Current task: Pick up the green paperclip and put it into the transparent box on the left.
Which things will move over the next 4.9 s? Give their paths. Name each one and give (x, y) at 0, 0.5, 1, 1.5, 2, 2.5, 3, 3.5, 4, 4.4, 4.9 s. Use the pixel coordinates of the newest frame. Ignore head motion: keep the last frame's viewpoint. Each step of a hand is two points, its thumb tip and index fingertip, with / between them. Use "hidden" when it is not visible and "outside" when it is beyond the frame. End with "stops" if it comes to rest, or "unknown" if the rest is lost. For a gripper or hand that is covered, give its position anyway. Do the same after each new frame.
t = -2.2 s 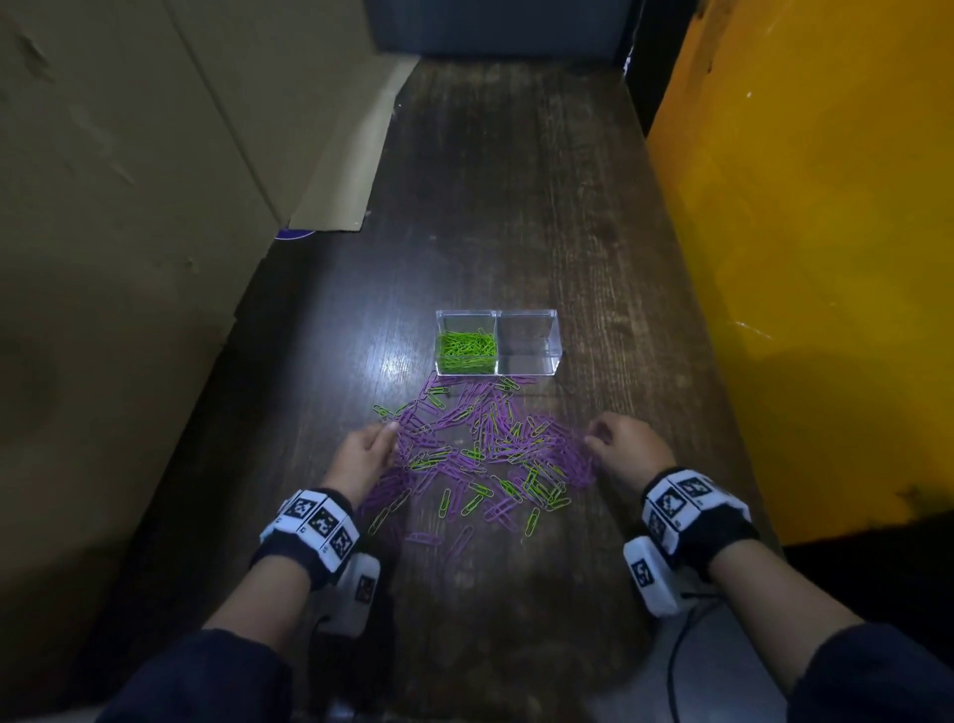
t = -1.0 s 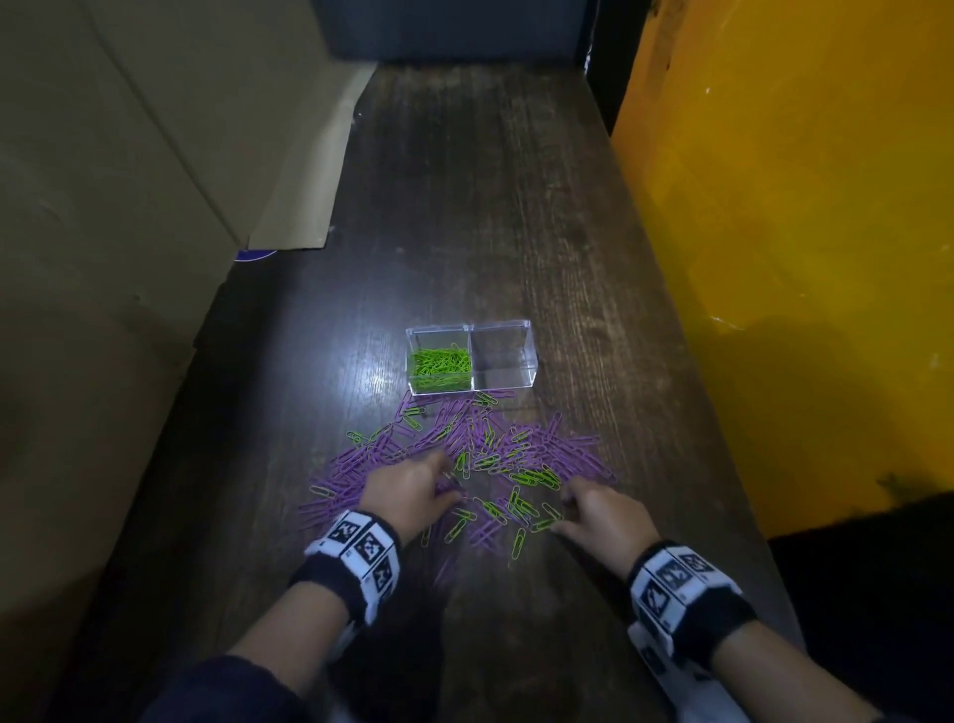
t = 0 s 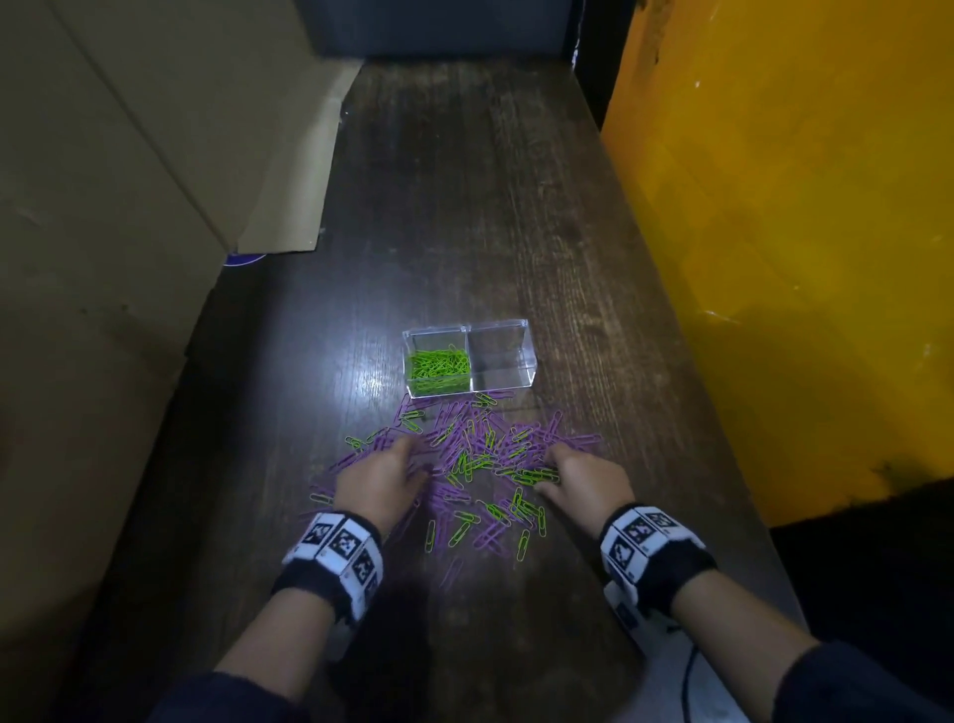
small bunch of green paperclips: hidden hidden hidden hidden hidden hidden (551, 456) (599, 479) (585, 450) (575, 429) hidden
left hand: (429, 462)/(422, 441) (486, 455)/(471, 441) (445, 442)/(459, 450) (520, 477)/(505, 450) (503, 469)/(495, 476) (425, 458)/(441, 468) (458, 443)/(460, 456) (462, 460)/(456, 472) (440, 440)/(454, 461) (480, 425)/(486, 433) (469, 431)/(464, 439)
right hand: (533, 478)/(550, 454) (545, 469)/(553, 464) (552, 432)/(563, 449) (581, 448)/(567, 453) (566, 445)/(559, 447) (536, 477)/(551, 474) (545, 453)/(546, 451) (574, 438)/(582, 460) (546, 441)/(563, 458) (570, 412)/(557, 403) (519, 428)/(526, 444)

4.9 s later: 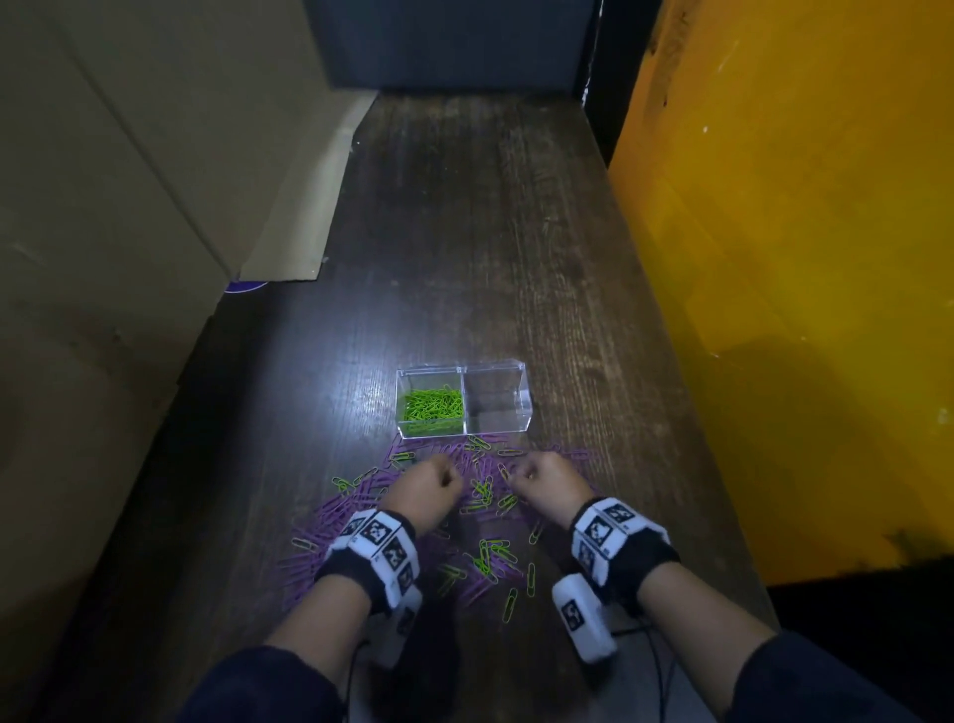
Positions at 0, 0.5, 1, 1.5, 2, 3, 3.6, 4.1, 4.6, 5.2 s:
pile of purple and green paperclips: (459, 504) (459, 504) (459, 504) (459, 504) (459, 504) (459, 504) (459, 504) (459, 504) (443, 517) (438, 543)
left hand: (459, 477)/(453, 487) (420, 491)/(440, 495) (481, 554)/(485, 532) (427, 538)/(413, 540) (420, 498)/(401, 527) (339, 535)/(347, 545) (377, 403)/(374, 437) (402, 368)/(408, 375) (392, 491)/(394, 455) (363, 520)/(316, 495)
right hand: (511, 477)/(518, 495) (548, 504)/(552, 517) (518, 581)/(540, 571) (530, 539)/(551, 530) (547, 523)/(550, 533) (444, 526)/(449, 519) (449, 401)/(454, 411) (446, 358)/(438, 369) (494, 512)/(494, 469) (471, 474)/(472, 434)

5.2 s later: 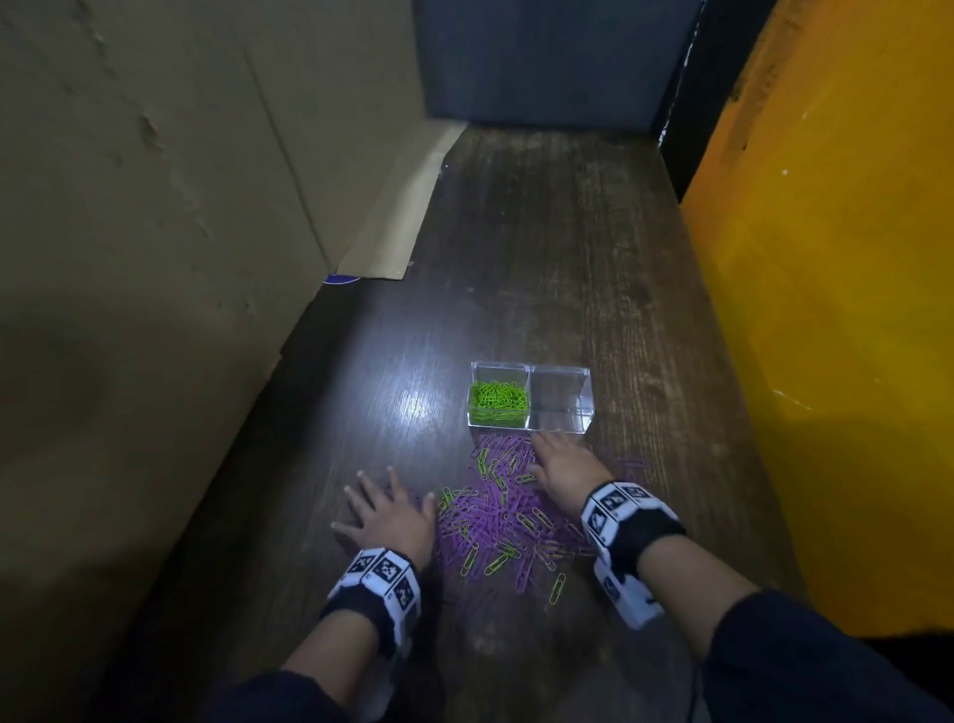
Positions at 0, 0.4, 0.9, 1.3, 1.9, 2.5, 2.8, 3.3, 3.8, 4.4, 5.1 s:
pile of purple and green paperclips: (504, 510) (508, 518) (522, 526) (495, 536) (495, 509) stops
left hand: (429, 490)/(388, 463) (491, 519)/(457, 478) (501, 539)/(464, 497) (471, 516)/(482, 482) (441, 476)/(432, 475) (482, 481)/(475, 481) (450, 453)/(442, 453) (509, 461)/(475, 443) (478, 464)/(474, 465) (433, 440)/(444, 448) (467, 471)/(462, 469)
right hand: (531, 464)/(533, 429) (562, 499)/(577, 457) (557, 541)/(586, 501) (518, 518)/(504, 480) (511, 480)/(519, 476) (505, 472)/(513, 467) (526, 461)/(518, 462) (532, 438)/(535, 444) (504, 468)/(515, 460) (555, 439)/(549, 441) (477, 459)/(480, 452)

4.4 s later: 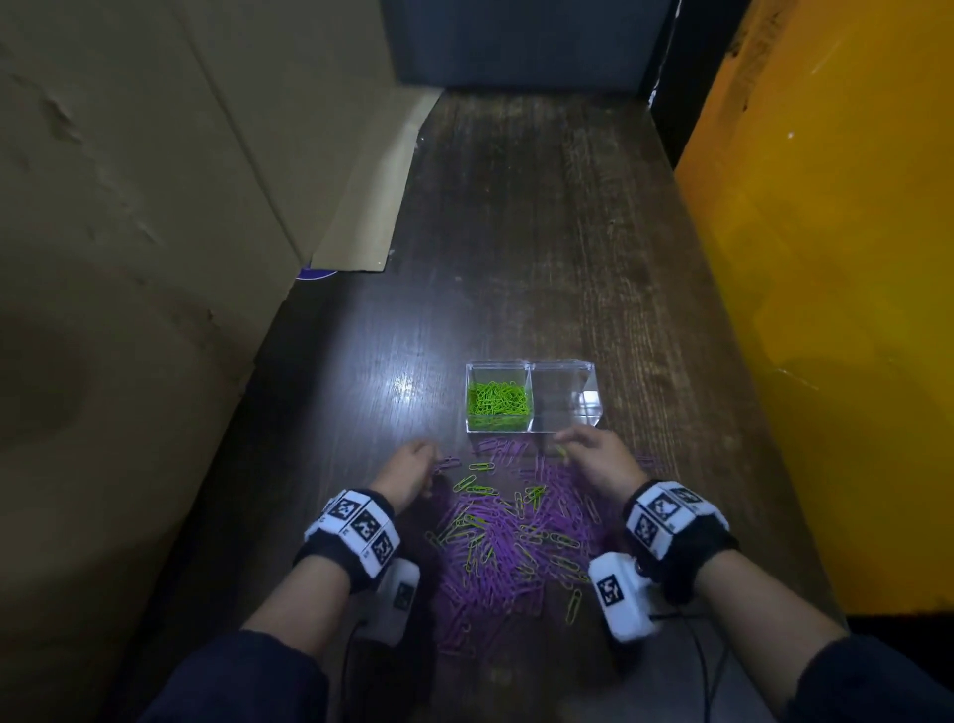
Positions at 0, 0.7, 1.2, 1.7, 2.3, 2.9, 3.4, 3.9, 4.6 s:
small bunch of green paperclips: (562, 450) (558, 457) (556, 462) (566, 465) (578, 468) (586, 469) (592, 470) (578, 473) (557, 478)
left hand: (430, 452)/(442, 462) (468, 483)/(463, 480) (446, 479)/(464, 475) (477, 451)/(483, 474) (479, 470)/(472, 478) (495, 469)/(501, 481) (511, 482)/(507, 475) (462, 510)/(448, 497) (414, 459)/(407, 447)
right hand: (561, 444)/(555, 448) (478, 469)/(480, 460) (549, 451)/(540, 444) (533, 486)/(531, 477) (564, 454)/(553, 451) (527, 482)/(529, 486) (575, 449)/(568, 453) (509, 489)/(513, 480) (550, 457)/(539, 463)

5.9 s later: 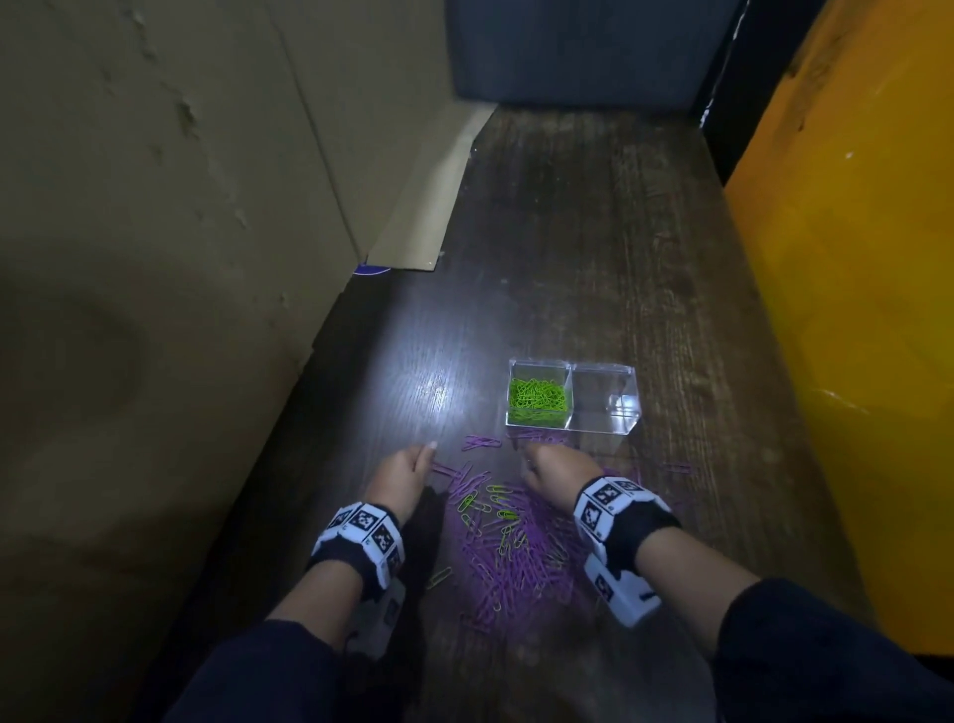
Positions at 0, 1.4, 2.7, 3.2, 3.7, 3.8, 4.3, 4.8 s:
pile of purple and green paperclips: (511, 540) (511, 540) (511, 540) (511, 540) (511, 540) (511, 540) (511, 540) (539, 534)
left hand: (433, 443)/(425, 476) (483, 495)/(472, 499) (469, 492)/(462, 483) (449, 456)/(447, 481) (475, 497)/(470, 492) (473, 515)/(476, 497) (453, 476)/(444, 495) (436, 532)/(438, 544)
right hand: (525, 463)/(526, 461) (501, 489)/(505, 494) (528, 495)/(523, 489) (550, 447)/(545, 458) (533, 496)/(529, 485) (535, 494)/(534, 487) (558, 440)/(552, 444) (496, 554)/(502, 540)

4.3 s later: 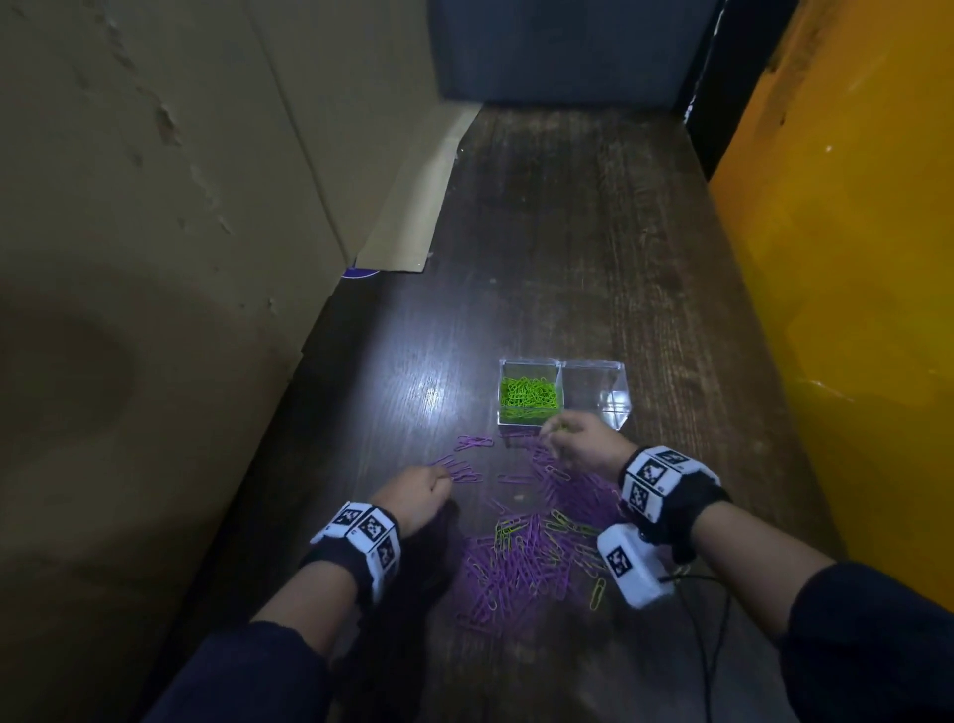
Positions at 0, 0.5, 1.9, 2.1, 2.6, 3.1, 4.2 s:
pile of purple and green paperclips: (529, 549) (533, 533) stops
left hand: (446, 477)/(437, 496) (431, 533)/(433, 544) (507, 527)/(510, 499) (507, 528)/(504, 506) (486, 512)/(480, 500) (471, 514)/(464, 508) (469, 483)/(466, 497)
right hand: (549, 437)/(543, 441) (490, 553)/(497, 539) (553, 477)/(557, 468) (524, 504)/(537, 497) (513, 509)/(519, 493) (553, 473)/(538, 465) (564, 474)/(563, 484)

